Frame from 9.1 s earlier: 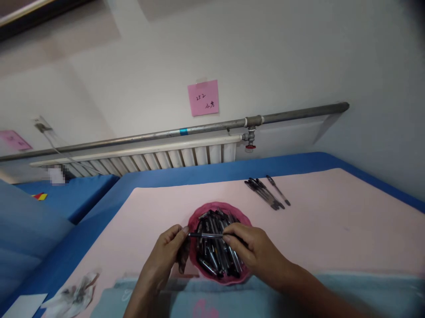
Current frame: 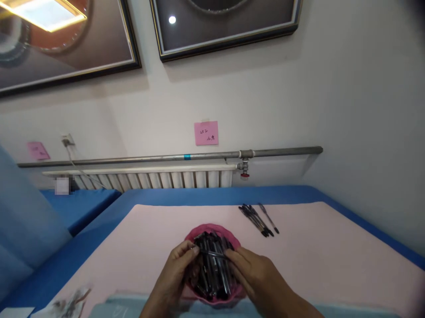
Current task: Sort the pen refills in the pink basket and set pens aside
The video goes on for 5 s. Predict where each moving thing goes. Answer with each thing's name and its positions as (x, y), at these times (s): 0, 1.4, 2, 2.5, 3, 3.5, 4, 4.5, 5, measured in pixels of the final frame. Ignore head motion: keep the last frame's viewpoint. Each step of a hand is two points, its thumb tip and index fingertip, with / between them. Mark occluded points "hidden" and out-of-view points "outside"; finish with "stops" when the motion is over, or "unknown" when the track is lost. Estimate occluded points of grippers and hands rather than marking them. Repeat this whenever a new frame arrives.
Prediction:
black gel pen with clear barrel: (215, 254) (236, 242) (226, 249) (223, 256) (220, 267) (271, 212) (269, 217) (266, 215) (266, 215)
left hand: (201, 247)/(196, 254) (195, 285)/(200, 287) (190, 281)/(196, 284) (190, 252)/(189, 254) (198, 259)/(197, 265) (193, 250)/(193, 248) (195, 250)/(196, 250) (189, 252)/(191, 252) (200, 264)/(198, 266)
right hand: (235, 261)/(222, 257) (241, 246)/(236, 251) (235, 255)/(232, 261) (236, 263)/(227, 263) (229, 274)/(220, 271) (279, 220)/(275, 219) (276, 221)/(273, 221) (229, 247)/(226, 249) (214, 270)/(216, 267)

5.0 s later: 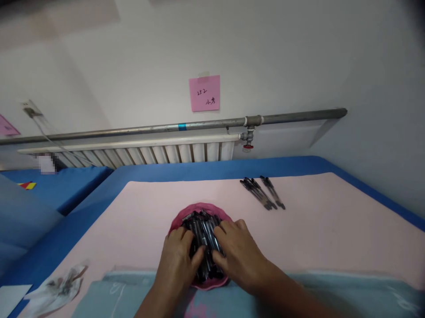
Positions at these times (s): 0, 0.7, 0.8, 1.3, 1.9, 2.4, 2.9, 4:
clear pen barrel with black grip: hidden hidden hidden (215, 227) (212, 224) (201, 235) (201, 237) (206, 238)
thin black pen refill: hidden hidden hidden hidden (184, 213) (164, 212) (162, 212) (186, 223)
left hand: (200, 243)/(197, 244) (203, 232)/(205, 235) (203, 232)/(205, 235) (201, 230)/(204, 230) (189, 215)/(188, 214) (164, 209)/(164, 208) (164, 209)/(163, 208) (186, 221)/(189, 219)
right hand: (214, 247)/(216, 244) (210, 245)/(209, 242) (211, 244)/(209, 242) (216, 232)/(211, 229) (215, 233)/(208, 230) (212, 243)/(203, 243) stops

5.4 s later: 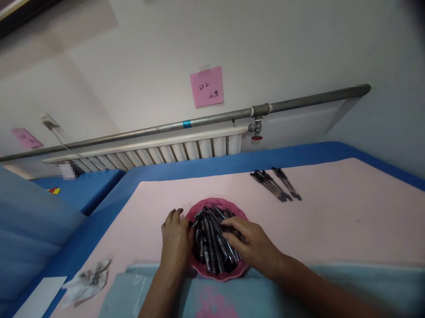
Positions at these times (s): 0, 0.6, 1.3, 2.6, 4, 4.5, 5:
left hand: (190, 225)/(192, 220) (191, 226)/(193, 226) (189, 223)/(193, 218) (198, 220)/(200, 217) (205, 214)/(202, 213) (214, 221)/(211, 217) (192, 221)/(195, 218)

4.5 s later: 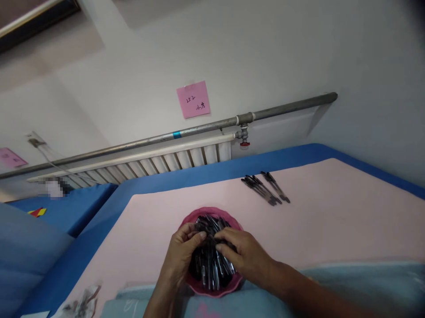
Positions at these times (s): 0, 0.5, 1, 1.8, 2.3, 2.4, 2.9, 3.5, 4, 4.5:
left hand: (205, 232)/(203, 228) (185, 233)/(188, 230) (190, 235)/(192, 233) (188, 226)/(188, 220) (191, 227)/(190, 223) (191, 227)/(191, 224) (193, 229)/(191, 222) (193, 226)/(191, 218) (193, 221)/(194, 227) (191, 220)/(194, 220)
right hand: (218, 244)/(212, 245) (218, 237)/(210, 234) (217, 238)/(210, 235) (216, 245)/(209, 242) stops

